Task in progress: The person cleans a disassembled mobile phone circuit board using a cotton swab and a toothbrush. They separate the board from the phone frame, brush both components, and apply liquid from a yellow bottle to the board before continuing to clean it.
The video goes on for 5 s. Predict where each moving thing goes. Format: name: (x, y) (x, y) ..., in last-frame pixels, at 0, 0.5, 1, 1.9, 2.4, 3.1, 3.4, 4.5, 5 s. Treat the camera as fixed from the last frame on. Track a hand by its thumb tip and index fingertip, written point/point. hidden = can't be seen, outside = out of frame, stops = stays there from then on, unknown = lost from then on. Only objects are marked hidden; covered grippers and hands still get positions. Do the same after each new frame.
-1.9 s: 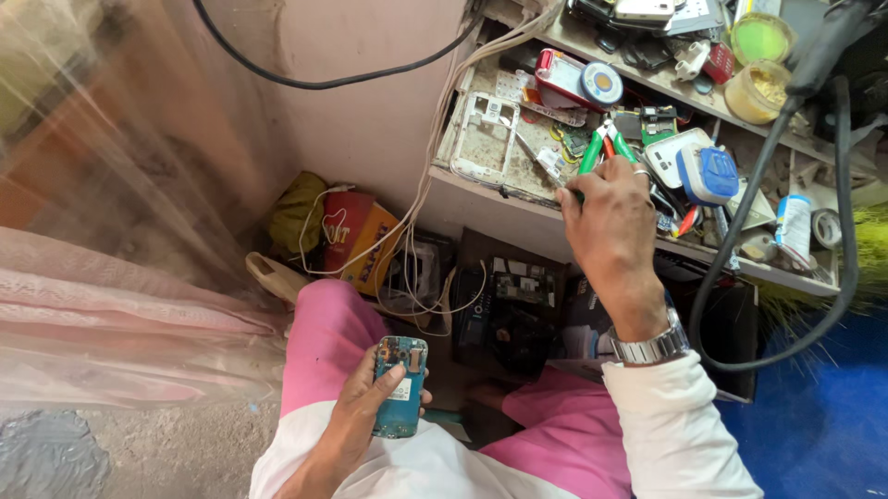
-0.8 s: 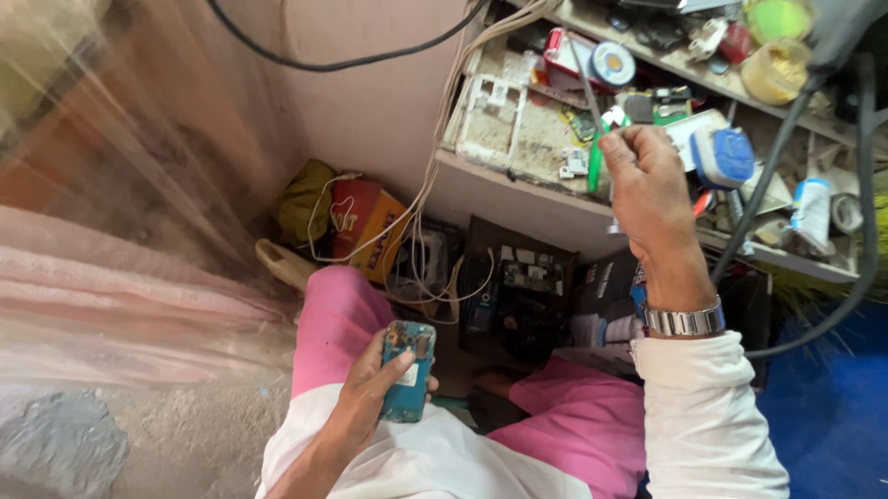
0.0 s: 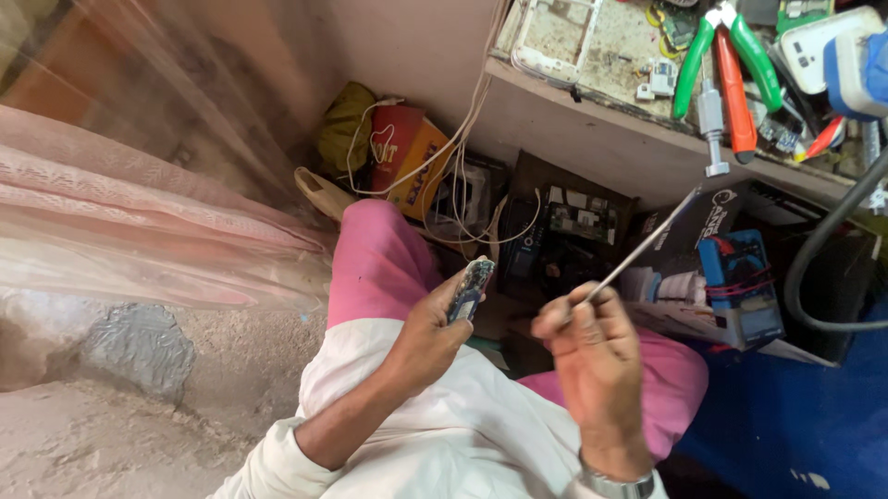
teal phone circuit board: (469, 291) (475, 300) (477, 322) (468, 306) (470, 311) (469, 313) (468, 311) (454, 301) (455, 302)
thin metal pry tool: (627, 261) (587, 328) (596, 329) (583, 357) (566, 354) (554, 350) (567, 354) (571, 384) (567, 377)
left hand: (466, 325)/(481, 266) (466, 338)/(487, 270) (487, 332)/(501, 290) (465, 281)/(482, 278) (463, 282)/(483, 278) (447, 270)/(489, 265) (437, 265)/(491, 285) (418, 260)/(470, 265) (417, 261)/(472, 269)
right hand: (583, 306)/(571, 295) (547, 327)/(535, 321) (550, 326)/(542, 321) (533, 350)/(529, 341) (533, 349)/(526, 345) (529, 348)/(521, 348) (532, 346)/(525, 345) (517, 362)/(521, 356) (515, 361)/(519, 356)

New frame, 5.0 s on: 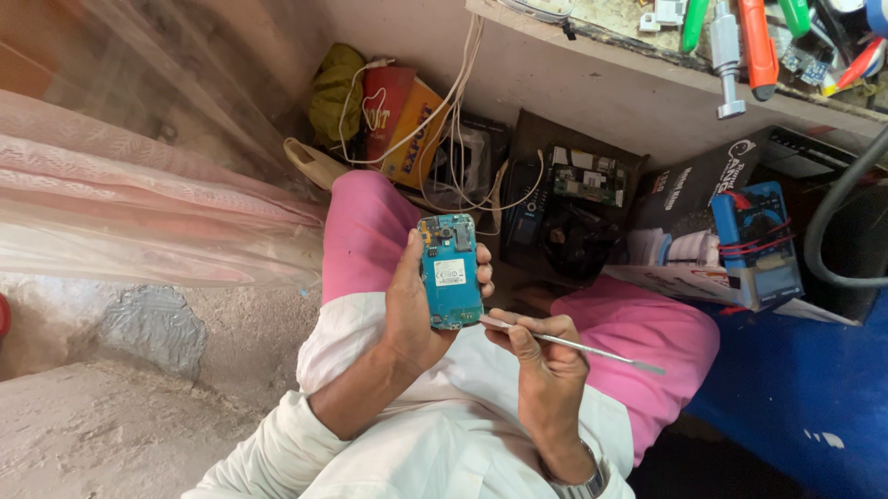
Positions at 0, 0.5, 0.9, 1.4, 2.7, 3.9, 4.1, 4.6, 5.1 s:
teal phone circuit board: (451, 272) (457, 275) (462, 282) (462, 282) (464, 286) (464, 290) (463, 290) (468, 297) (460, 299)
thin metal pry tool: (572, 345) (591, 337) (564, 314) (585, 334) (574, 334) (593, 351) (590, 346) (589, 359) (559, 376)
left hand: (410, 230)/(468, 236) (416, 232)/(481, 247) (425, 234)/(486, 252) (437, 237)/(492, 244) (432, 245)/(482, 260) (449, 258)/(481, 234) (448, 253)/(492, 249) (434, 247)/(499, 268) (472, 303)/(479, 243)
right hand: (517, 331)/(522, 326) (541, 324)/(538, 316) (532, 317)/(522, 317) (544, 330)/(533, 325) (521, 327)/(521, 323) (521, 336)/(523, 329) (525, 333)/(525, 327) (517, 343)/(521, 335) (485, 350)/(497, 342)

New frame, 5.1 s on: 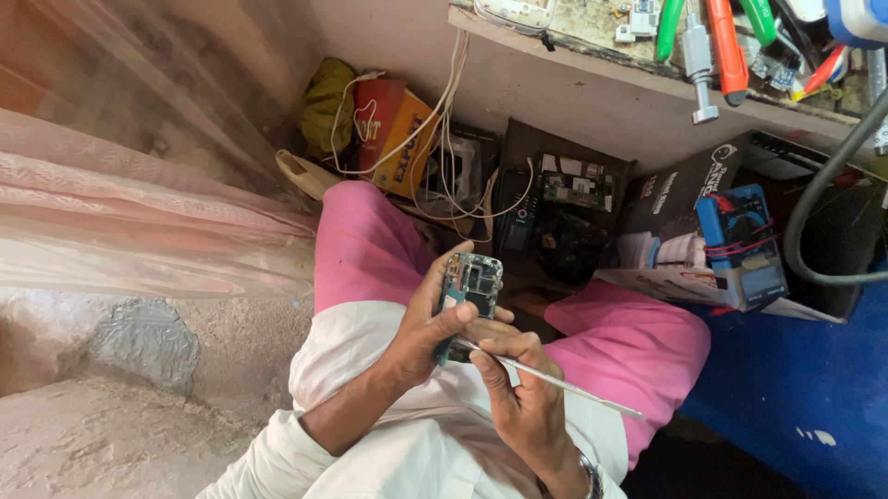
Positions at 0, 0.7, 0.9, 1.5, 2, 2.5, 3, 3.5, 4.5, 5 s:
teal phone circuit board: (451, 305) (434, 301) (434, 301) (434, 301) (432, 301) (428, 303) (424, 302) (421, 298) (448, 291) (478, 238)
dark metal phone frame: (476, 302) (474, 306) (474, 307) (472, 299) (469, 295) (466, 294) (465, 294) (466, 291) (515, 289) (566, 268)
thin metal pry tool: (549, 378) (562, 378) (542, 374) (499, 398) (475, 389) (470, 403) (467, 402) (461, 400) (562, 348) (607, 330)
left hand: (462, 309)/(469, 248) (427, 281)/(479, 236) (426, 287)/(478, 237) (420, 285)/(469, 232) (421, 286)/(460, 232) (412, 282)/(455, 233) (410, 276)/(456, 235) (400, 271)/(471, 255) (430, 268)/(488, 237) (461, 215)/(507, 189)
right hand: (476, 355)/(488, 346) (504, 349)/(508, 336) (493, 348)/(507, 338) (461, 348)/(475, 344) (445, 350)/(457, 345) (441, 350)/(451, 346) (438, 356)/(447, 350) (442, 365)/(446, 346) (528, 312)/(545, 288) (577, 293)/(596, 272)

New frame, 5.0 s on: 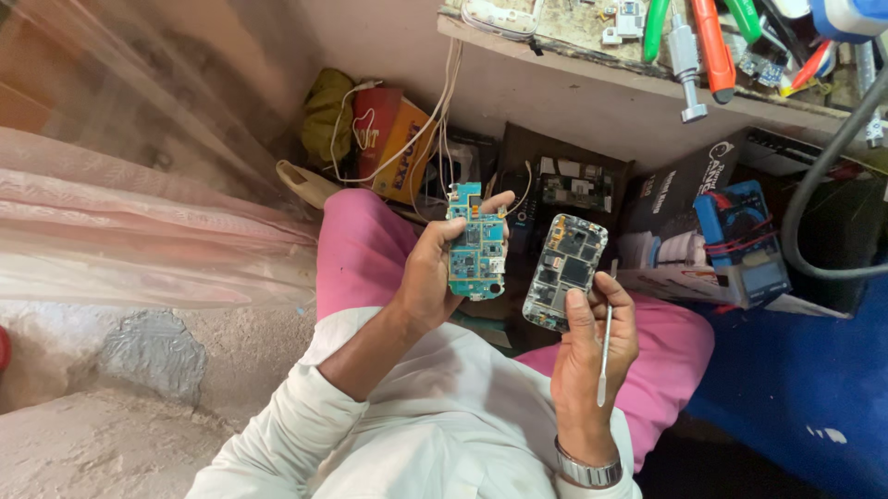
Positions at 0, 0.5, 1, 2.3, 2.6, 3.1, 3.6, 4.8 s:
teal phone circuit board: (476, 245) (480, 242) (481, 243) (477, 250) (481, 254) (485, 254) (488, 252) outside
thin metal pry tool: (608, 334) (612, 336) (612, 335) (615, 340) (617, 342) (619, 345) (623, 373) (616, 351)
left hand: (458, 223)/(504, 196) (466, 221)/(509, 194) (466, 224)/(507, 198) (470, 228)/(505, 206) (476, 233)/(508, 211) (478, 235)/(509, 217) (477, 234)/(501, 244) outside
right hand: (576, 297)/(595, 276) (580, 297)/(600, 278) (582, 299)/(601, 279) (583, 303)/(604, 282) (584, 305)/(604, 284) (587, 306)/(607, 285) stops

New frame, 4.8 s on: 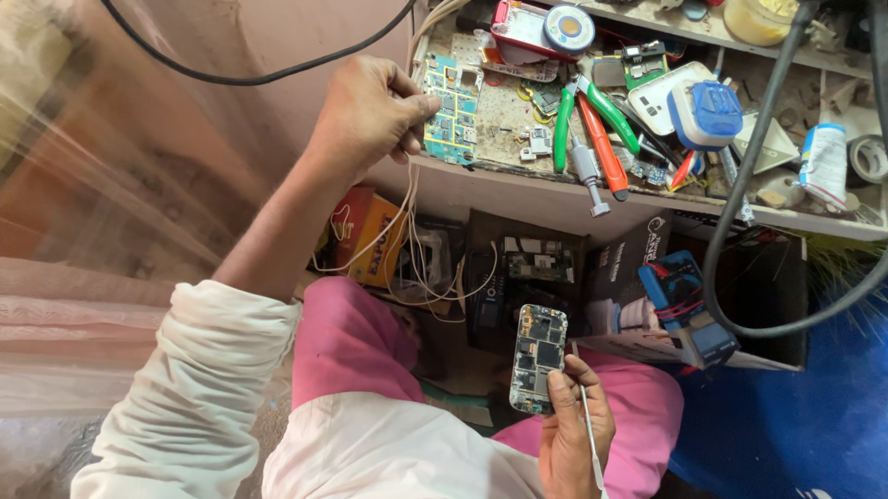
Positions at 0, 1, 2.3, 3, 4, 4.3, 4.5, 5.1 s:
dark metal phone frame: (538, 359) (481, 375) (406, 357) (404, 373) stops
thin metal pry tool: (587, 419) (559, 410) (642, 327) hidden hidden hidden hidden hidden
green-handled cutting pliers: (591, 118) (591, 118) (591, 118) (591, 118) (622, 70) (786, 55) (846, 114) (813, 153)
left hand: (439, 98)/(424, 108) (448, 339)/(458, 349) (369, 329)/(384, 325) (390, 335)/(417, 335) stops
right hand: (558, 379)/(564, 358) (529, 380)/(518, 360) (614, 333)/(606, 341) (770, 144)/(776, 128) (654, 88)/(679, 100) (843, 99)/(867, 104) outside (682, 137)/(734, 115)

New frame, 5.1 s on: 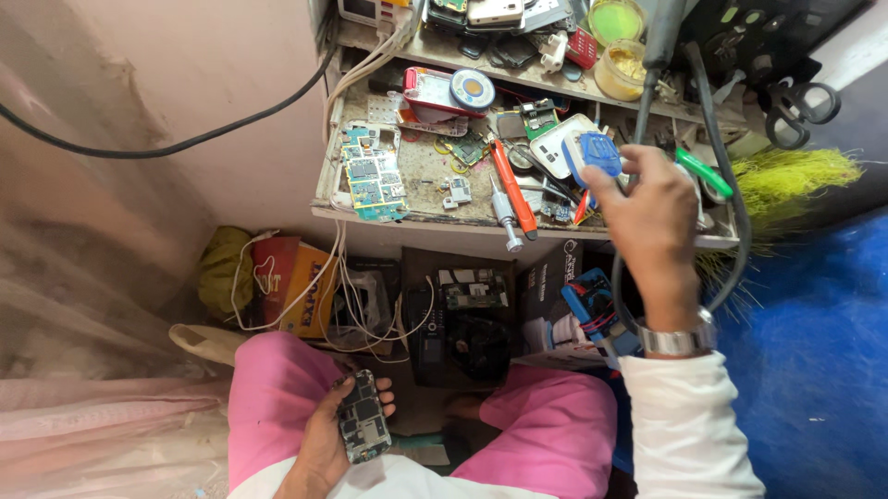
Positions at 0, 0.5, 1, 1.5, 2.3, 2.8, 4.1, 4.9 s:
dark metal phone frame: (362, 416) (362, 418) (362, 419) (368, 418) (383, 377) (360, 380) hidden hidden
blue and white charger: (594, 158) (594, 128) (579, 140) (579, 140) (579, 140) (579, 140) outside outside
red and white toothbrush: (581, 207) (581, 207) (581, 207) (640, 162) (421, 467) (462, 422) outside outside
left hand: (350, 380)/(376, 379) (349, 381)/(375, 379) (348, 385)/(372, 381) (356, 377)/(383, 373) (343, 341)/(386, 319) (318, 346)/(356, 324) unknown
right hand: (591, 175)/(628, 154) (572, 132)/(621, 134) (623, 128)/(629, 154) (649, 178)/(667, 154) (446, 478)/(443, 442) (467, 440)/(466, 427) outside outside

